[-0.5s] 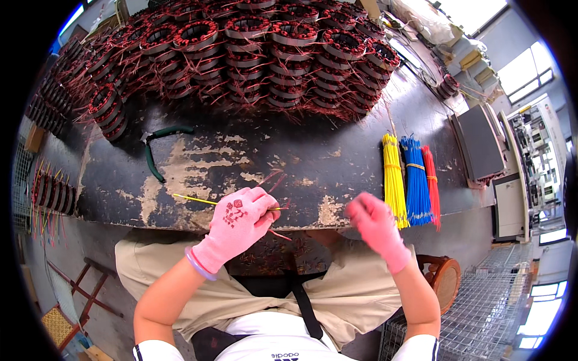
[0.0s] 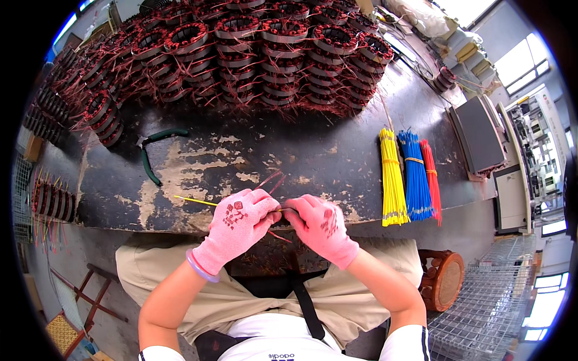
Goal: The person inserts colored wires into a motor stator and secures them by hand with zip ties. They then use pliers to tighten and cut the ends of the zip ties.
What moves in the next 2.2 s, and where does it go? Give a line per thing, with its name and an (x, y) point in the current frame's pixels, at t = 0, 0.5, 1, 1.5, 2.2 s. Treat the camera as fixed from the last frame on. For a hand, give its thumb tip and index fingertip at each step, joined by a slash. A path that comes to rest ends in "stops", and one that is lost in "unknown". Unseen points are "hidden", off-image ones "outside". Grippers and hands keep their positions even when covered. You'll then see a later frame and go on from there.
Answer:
motor stator with red windings: (274, 219) (274, 218) (272, 221) (244, 223) (239, 224)
single yellow wire: (210, 203) (211, 204) (211, 204) (245, 217) (248, 210)
left hand: (271, 216)/(274, 210) (272, 218)/(274, 212) (275, 220)/(275, 213) (243, 204)/(253, 193) (247, 190)/(250, 184)
right hand: (287, 216)/(288, 208) (289, 220)/(288, 211) (290, 221)/(286, 207) (289, 224)/(272, 212) (423, 215)/(424, 227)

